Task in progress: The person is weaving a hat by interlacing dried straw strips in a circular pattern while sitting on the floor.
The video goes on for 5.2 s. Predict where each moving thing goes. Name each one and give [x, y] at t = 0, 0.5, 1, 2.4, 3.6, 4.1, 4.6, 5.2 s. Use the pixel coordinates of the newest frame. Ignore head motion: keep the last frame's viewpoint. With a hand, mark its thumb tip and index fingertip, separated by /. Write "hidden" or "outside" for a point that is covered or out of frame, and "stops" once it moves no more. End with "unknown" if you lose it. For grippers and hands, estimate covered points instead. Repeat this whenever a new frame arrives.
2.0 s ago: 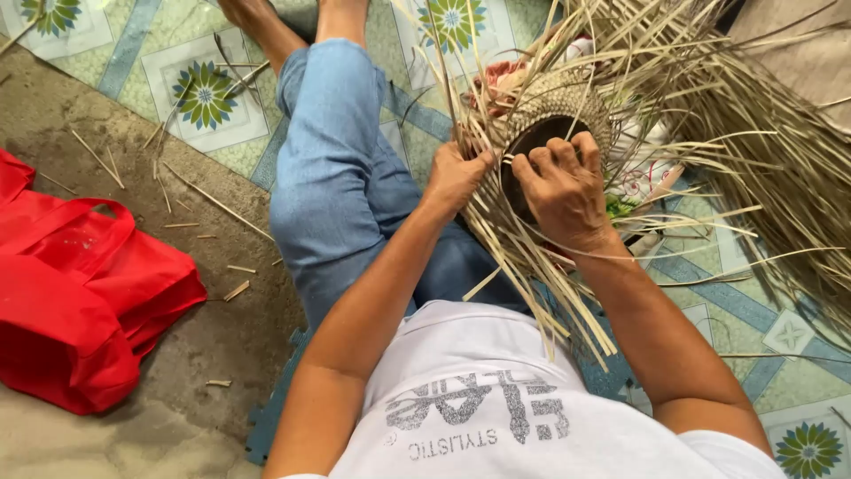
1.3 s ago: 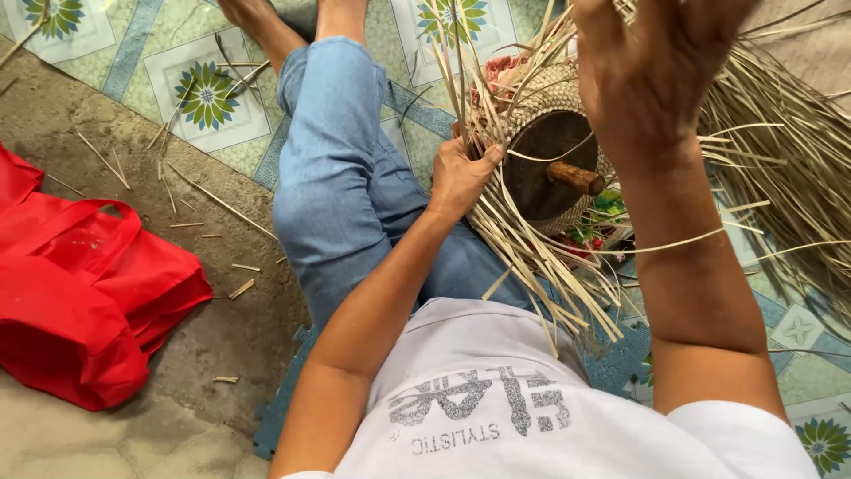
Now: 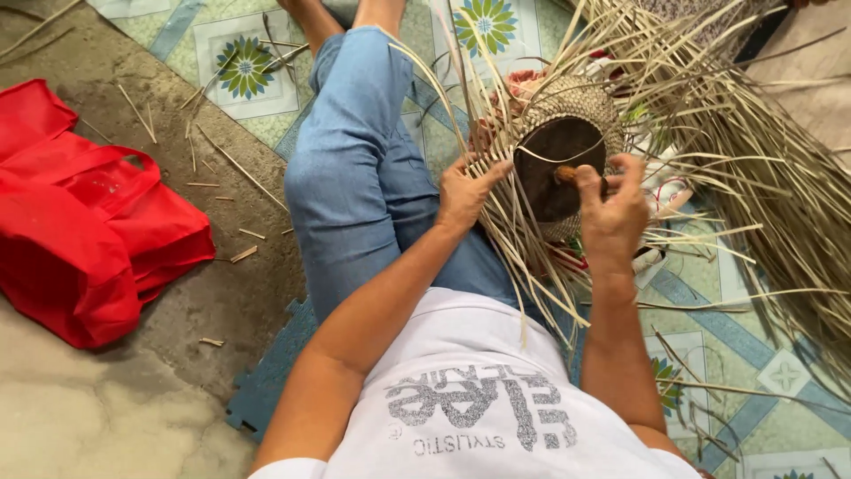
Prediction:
woven straw hat on wooden mold: [561, 156] [550, 136] [565, 147] [554, 137] [562, 135] [557, 145] [552, 143] [546, 138]
left hand: [506, 164]/[487, 160] [509, 162]/[494, 160] [514, 168]/[509, 175] [481, 171]/[471, 145] [515, 145]/[506, 144] [500, 149]/[495, 146] [457, 182]/[457, 175] [456, 173]/[461, 168]
right hand: [592, 164]/[615, 161] [560, 152]/[563, 157] [571, 180]/[587, 179] [530, 184]/[534, 186] [492, 189]/[482, 185] [435, 229]/[423, 231] [423, 226]/[406, 225] [520, 198]/[502, 149]

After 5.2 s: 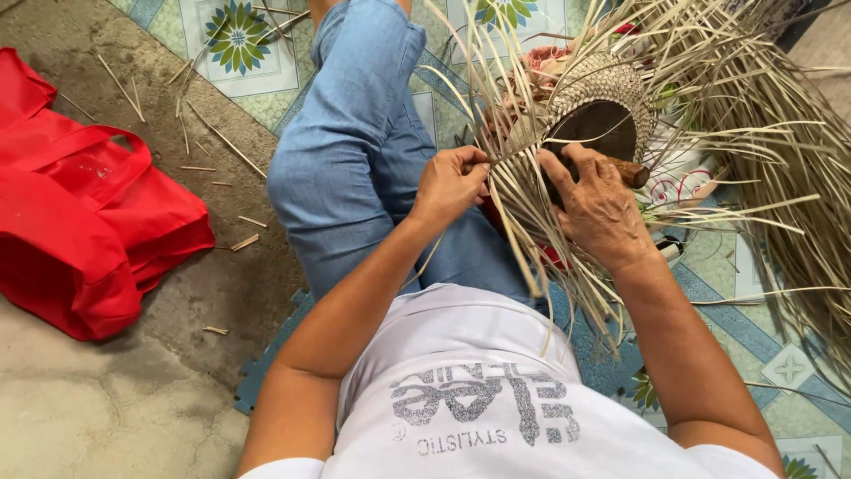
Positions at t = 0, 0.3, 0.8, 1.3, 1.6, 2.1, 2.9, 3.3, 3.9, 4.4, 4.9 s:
left hand: [483, 168]/[488, 162] [473, 165]/[481, 164] [481, 172]/[490, 167] [475, 175]/[483, 169] [487, 172]/[491, 162] [487, 164]/[494, 161] [486, 150]/[484, 149] [491, 156]/[496, 153] [500, 156]/[499, 160] [500, 155]/[499, 164] [500, 147]/[498, 150]
right hand: [553, 200]/[541, 148] [529, 195]/[526, 154] [492, 150]/[496, 146] [488, 156]/[489, 151] [488, 155]/[487, 151] [502, 170]/[498, 171] [506, 160]/[507, 161] [476, 130]/[475, 131] [497, 136]/[493, 133] [502, 130]/[495, 127] [519, 163]/[530, 165]

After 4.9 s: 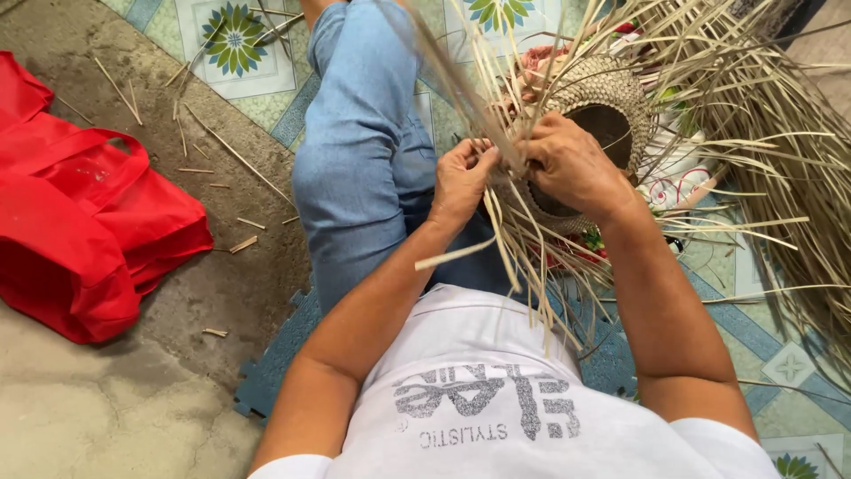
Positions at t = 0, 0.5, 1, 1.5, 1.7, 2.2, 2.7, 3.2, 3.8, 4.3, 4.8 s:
left hand: [497, 150]/[496, 153] [505, 146]/[506, 143] [507, 155]/[506, 161] [508, 148]/[510, 150] [513, 149]/[514, 158] [518, 147]/[518, 145] [524, 152]/[530, 147] [531, 148]/[539, 139] [530, 147]/[525, 150] [534, 145]/[533, 150] [532, 147]/[535, 144]
right hand: [516, 165]/[528, 166] [508, 146]/[520, 143] [506, 129]/[506, 127] [525, 161]/[519, 153] [526, 142]/[527, 135] [533, 159]/[532, 153] [539, 134]/[541, 120] [545, 134]/[547, 128] [552, 134]/[548, 132] [552, 126]/[550, 123] [551, 126]/[547, 115]

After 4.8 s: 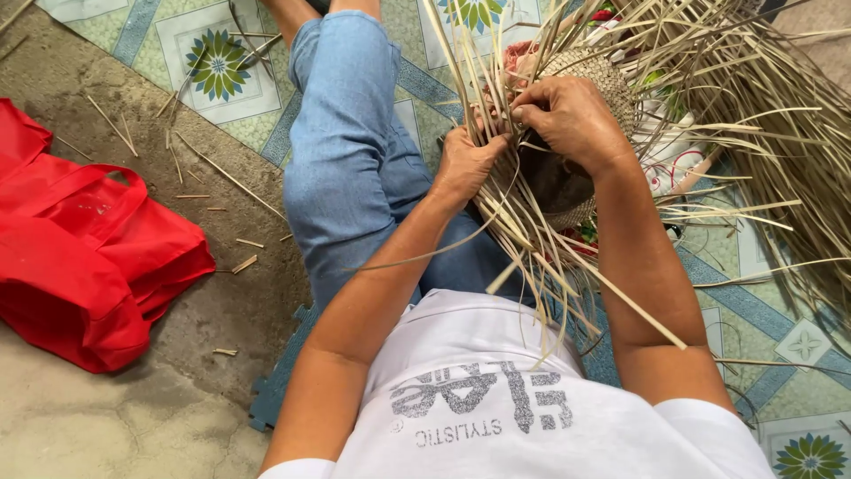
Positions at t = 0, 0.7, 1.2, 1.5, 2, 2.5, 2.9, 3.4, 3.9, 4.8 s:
left hand: [506, 139]/[509, 135] [518, 138]/[514, 137] [521, 142]/[514, 141] [521, 143]/[513, 143] [524, 143]/[520, 146] [523, 140]/[512, 138] [518, 142]/[508, 137] [514, 145]/[502, 138] [518, 141]/[507, 131] [508, 136]/[499, 136]
right hand: [520, 115]/[516, 105] [535, 159]/[537, 155] [566, 171]/[544, 160] [561, 153]/[559, 150] [531, 73]/[545, 79] outside [626, 143]/[610, 155] [621, 143]/[598, 157] [525, 192]/[507, 172] [769, 259]/[771, 247]

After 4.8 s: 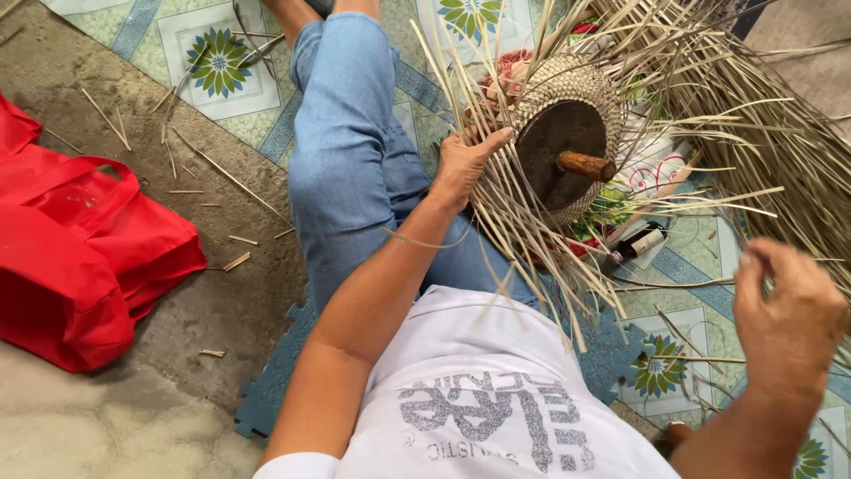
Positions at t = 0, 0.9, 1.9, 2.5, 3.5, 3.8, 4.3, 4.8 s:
left hand: [507, 136]/[498, 137] [515, 157]/[498, 149] [513, 131]/[501, 129] [507, 135]/[496, 129] [508, 139]/[498, 130] [515, 145]/[502, 139] [489, 135]/[495, 132] [478, 127]/[480, 136]
right hand: [761, 255]/[762, 243] [614, 203]/[607, 219] [543, 120]/[527, 119] [538, 136]/[524, 153] [536, 142]/[522, 147] [464, 192]/[518, 143] [486, 219]/[520, 184] [445, 209]/[457, 182]

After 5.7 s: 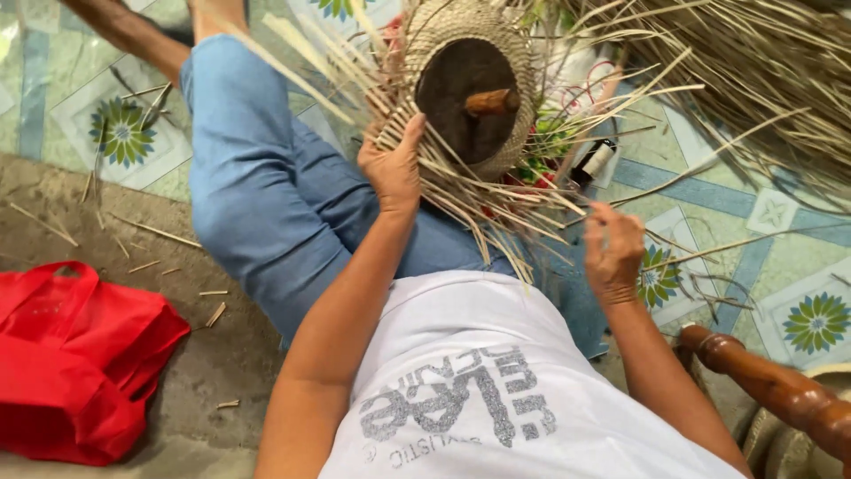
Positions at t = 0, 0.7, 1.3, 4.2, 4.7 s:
long single straw strip: [702, 162] [702, 162] [693, 139] hidden hidden
left hand: [419, 118]/[398, 120] [431, 146]/[372, 124] [200, 90]/[167, 114] [163, 309]/[211, 280] [221, 287]/[214, 299]
right hand: [593, 218]/[591, 206] [630, 117]/[629, 112] [675, 142]/[688, 145] unknown

